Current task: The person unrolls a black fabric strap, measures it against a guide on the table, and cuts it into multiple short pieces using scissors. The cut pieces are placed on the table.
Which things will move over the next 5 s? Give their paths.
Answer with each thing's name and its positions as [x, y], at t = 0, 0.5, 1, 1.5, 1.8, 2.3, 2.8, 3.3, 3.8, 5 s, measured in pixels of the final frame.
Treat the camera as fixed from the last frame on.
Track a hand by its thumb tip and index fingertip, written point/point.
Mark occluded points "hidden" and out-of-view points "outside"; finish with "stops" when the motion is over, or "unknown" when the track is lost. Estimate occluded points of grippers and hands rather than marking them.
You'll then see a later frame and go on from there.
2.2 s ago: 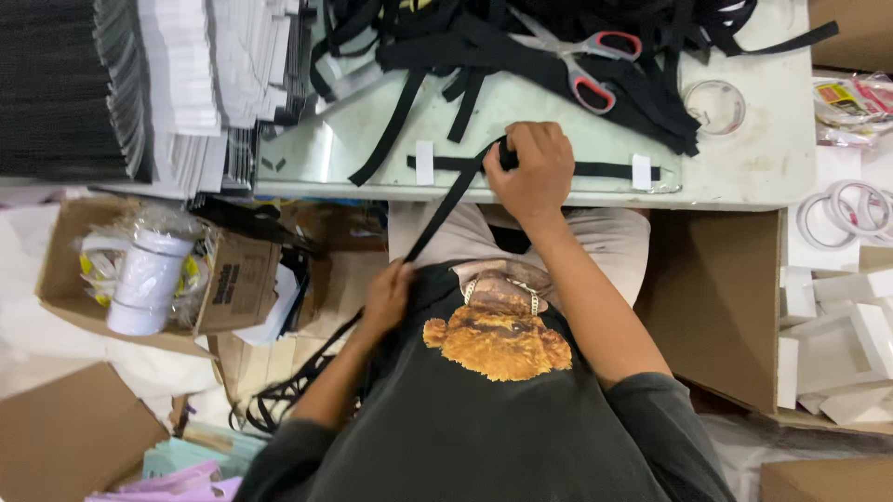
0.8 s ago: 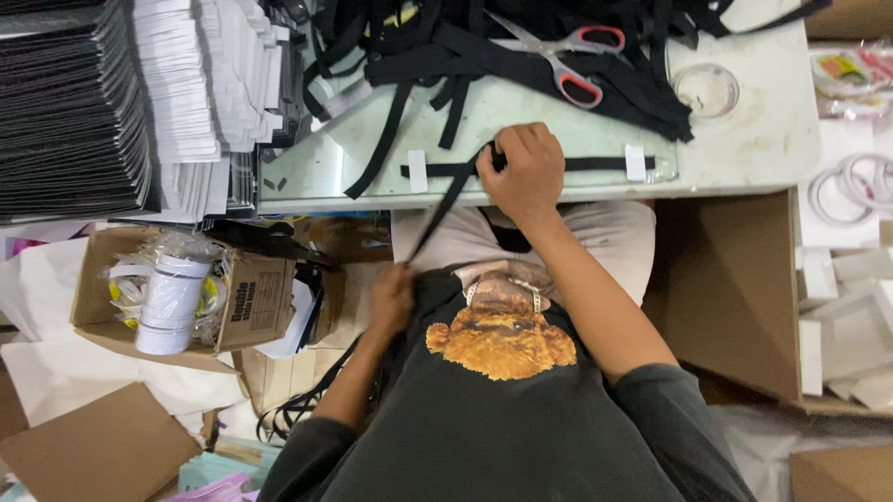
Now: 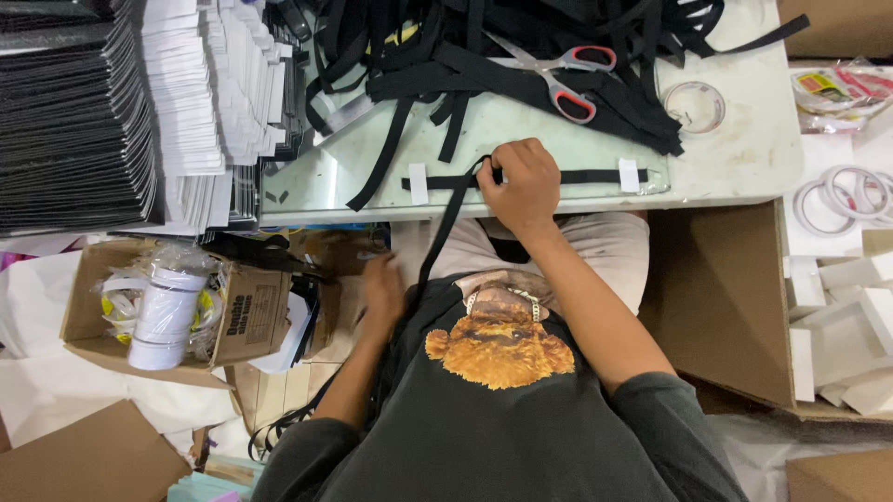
long black fabric strap: [444, 230] [450, 220] [434, 241] [429, 240] [429, 240] [429, 242] [426, 243] [417, 249] [416, 259] [438, 259]
small strap roll core: [495, 173] [495, 174] [495, 177] [494, 176] [494, 178] [497, 175] [497, 171] [497, 171] [497, 170] [531, 142]
left hand: [376, 271]/[385, 264] [432, 252]/[430, 273] [396, 303]/[396, 324] [387, 308]/[385, 327] [386, 307]/[386, 329] [390, 307]/[388, 323] [377, 312]/[374, 335] [364, 325]/[362, 345] [357, 332]/[357, 351] [436, 260]/[457, 264]
right hand: [492, 160]/[495, 171] [488, 162]/[494, 171] [487, 164]/[489, 172] [489, 166]/[490, 172] [490, 166]/[489, 171] [494, 162]/[489, 162] [493, 159]/[487, 160] [489, 159]/[481, 155] [490, 159]/[483, 157] [515, 142]/[515, 123]

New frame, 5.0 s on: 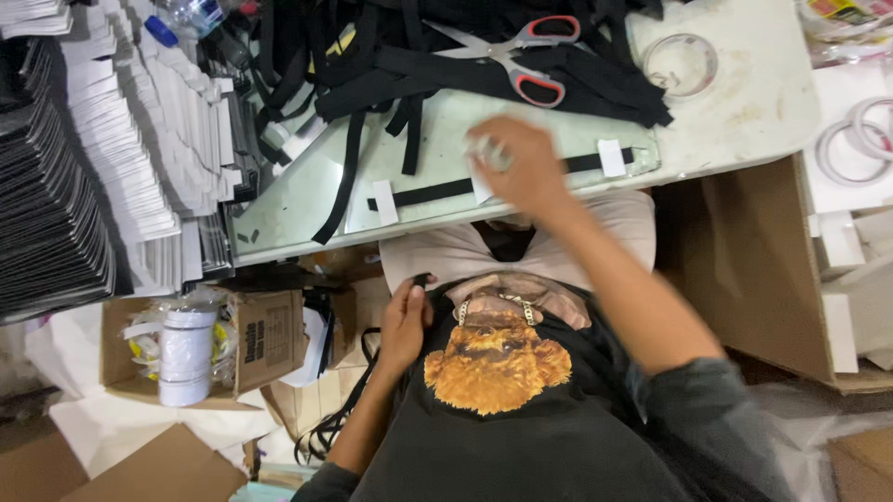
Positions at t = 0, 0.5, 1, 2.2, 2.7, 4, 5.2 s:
red and grey scissors: [501, 53] [501, 53] [503, 71] [557, 249] [489, 308] [495, 302] [487, 331]
long black fabric strap: [420, 282] [417, 235] [417, 244] [401, 251] [398, 301] [408, 310] [429, 308]
left hand: [418, 284]/[441, 283] [415, 247]/[437, 246] [416, 261]/[441, 261] [404, 257]/[414, 256] [406, 295]/[403, 282] [421, 292]/[433, 285] [439, 301]/[438, 296]
right hand: [473, 155]/[468, 136] [536, 66]/[516, 36] [541, 96]/[519, 54] [529, 267]/[536, 228] [482, 352]/[487, 293] [521, 316]/[494, 287] [478, 379]/[475, 330]

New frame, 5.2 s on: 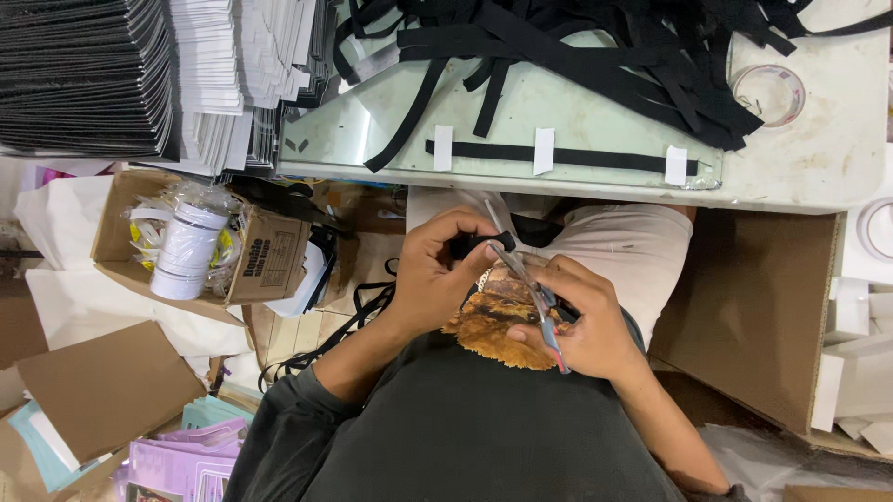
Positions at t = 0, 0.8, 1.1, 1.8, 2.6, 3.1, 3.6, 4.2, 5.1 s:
red and grey scissors: [530, 283] [524, 283] [524, 283] [527, 289] [532, 287] [532, 291] [546, 284] [776, 198] [764, 144]
long black fabric strap: [486, 243] [479, 252] [480, 256] [479, 259] [481, 264] [481, 265] [494, 259] [627, 185] [687, 165]
left hand: [499, 237]/[496, 234] [504, 245]/[499, 242] [508, 248]/[503, 247] [506, 250]/[497, 258] [515, 252]/[504, 267] [510, 253]/[499, 270] [505, 252]/[507, 256] [644, 188]/[652, 175] [686, 169]/[689, 164]
right hand: [505, 327]/[516, 281] [496, 318]/[515, 274] [494, 313]/[515, 270] [490, 312]/[512, 278] [497, 311]/[518, 275] [504, 310]/[522, 282] [513, 320]/[525, 275] [718, 205]/[767, 180] [710, 156]/[779, 127]

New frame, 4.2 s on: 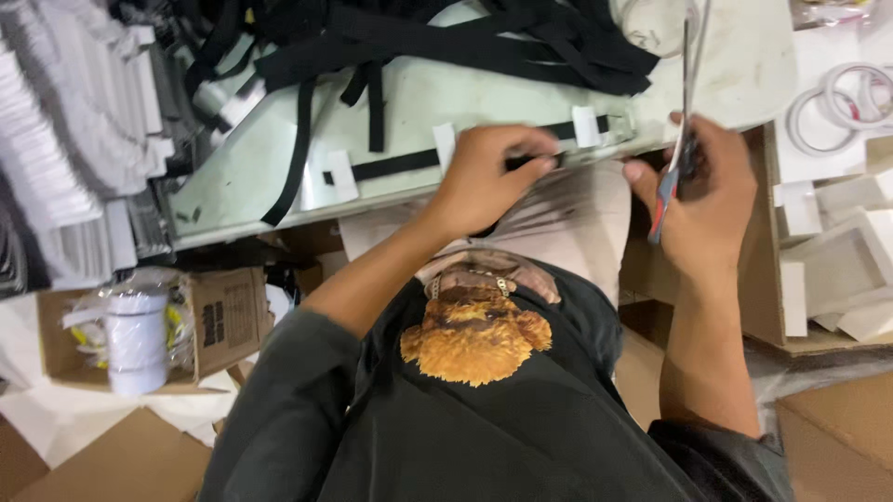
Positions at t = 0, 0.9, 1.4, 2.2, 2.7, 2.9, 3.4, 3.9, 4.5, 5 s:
red and grey scissors: [682, 139] [660, 79] [643, 81] [643, 78] [503, 212] [485, 170] [443, 72] [435, 85] [673, 72] [673, 80]
long black fabric strap: [533, 162] [592, 118] [549, 132] [444, 156] [426, 34] [460, 18] [374, 2] [349, 167] [538, 133] [588, 123]
left hand: [550, 162]/[555, 144] [594, 120]/[596, 115] [535, 141]/[528, 128] [317, 182]/[319, 190] [395, 31]/[386, 53] [438, 3]/[430, 26] outside [372, 1]/[389, 12] [526, 137]/[534, 122] [584, 127]/[589, 100]
right hand: [627, 162]/[670, 121] [611, 105]/[669, 57] [595, 116]/[648, 69] [594, 114]/[644, 84] [483, 237]/[491, 194] [461, 200]/[458, 173] [415, 104]/[425, 73] [413, 115]/[424, 98] [615, 112]/[652, 63] [628, 118]/[679, 82]

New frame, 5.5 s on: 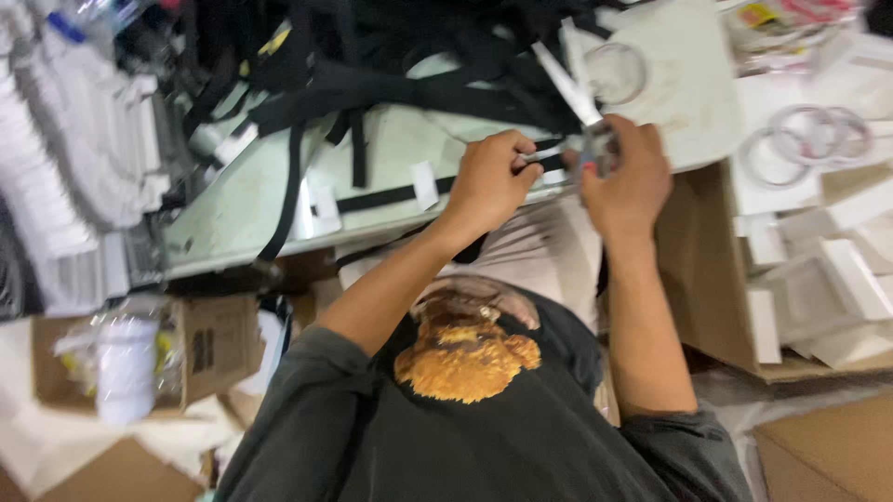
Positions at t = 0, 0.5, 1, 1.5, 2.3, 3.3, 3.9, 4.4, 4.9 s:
red and grey scissors: [590, 123] [597, 124] [599, 141] [422, 256] [403, 226] [458, 114] [679, 164] [663, 139] [623, 122]
long black fabric strap: [547, 162] [437, 193] [423, 188] [348, 175] [326, 192] [373, 217] [516, 191] [561, 166] [569, 166]
left hand: [532, 172]/[526, 153] [299, 224]/[304, 225] [304, 207]/[306, 213] [337, 177]/[349, 192] [339, 178]/[348, 185] [360, 215]/[374, 207] [516, 203]/[550, 191] [546, 166]/[573, 136] [551, 164]/[577, 108]
right hand: [586, 171]/[600, 122] [575, 151]/[596, 127] [565, 171]/[594, 141] [402, 291]/[403, 253] [387, 256]/[395, 236] [439, 159]/[467, 128] [634, 169]/[668, 146] [620, 164]/[659, 139] [588, 155]/[628, 119]

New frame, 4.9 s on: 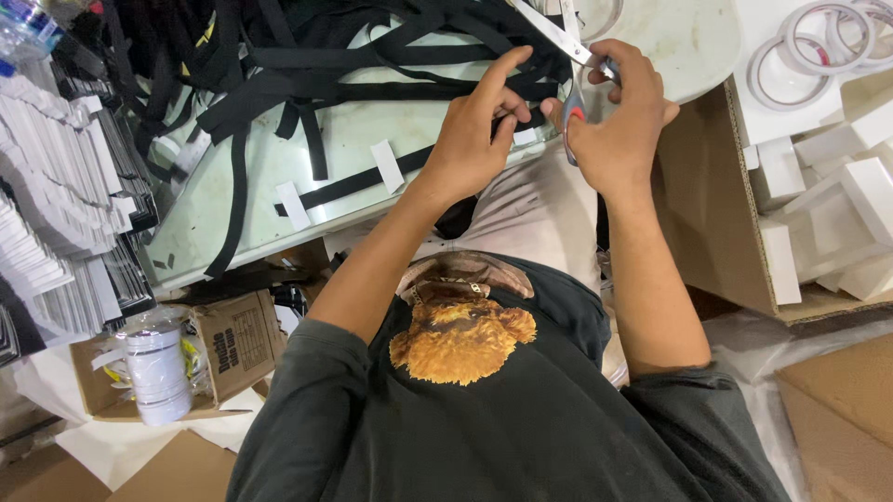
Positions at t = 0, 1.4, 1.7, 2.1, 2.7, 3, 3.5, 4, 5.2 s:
red and grey scissors: [579, 59] [566, 63] [565, 68] [418, 248] [343, 212] [339, 204] [347, 204] [354, 174] [370, 176]
long black fabric strap: [527, 120] [384, 172] [385, 165] [235, 195] [267, 194] [267, 186] [274, 185] [277, 197] [365, 214]
left hand: [510, 121]/[525, 52] [263, 214]/[270, 217] [266, 210]/[269, 215] [240, 177]/[252, 198] [274, 175]/[284, 183] [272, 167]/[283, 171] [279, 167]/[292, 173] [285, 179]/[295, 186] [345, 231]/[315, 174]
right hand: [546, 104]/[584, 55] [540, 109]/[573, 70] [535, 122]/[572, 85] [409, 279]/[407, 242] [337, 251]/[336, 215] [333, 240]/[335, 218] [342, 236]/[345, 215] [353, 220]/[358, 192] [371, 228]/[368, 178]

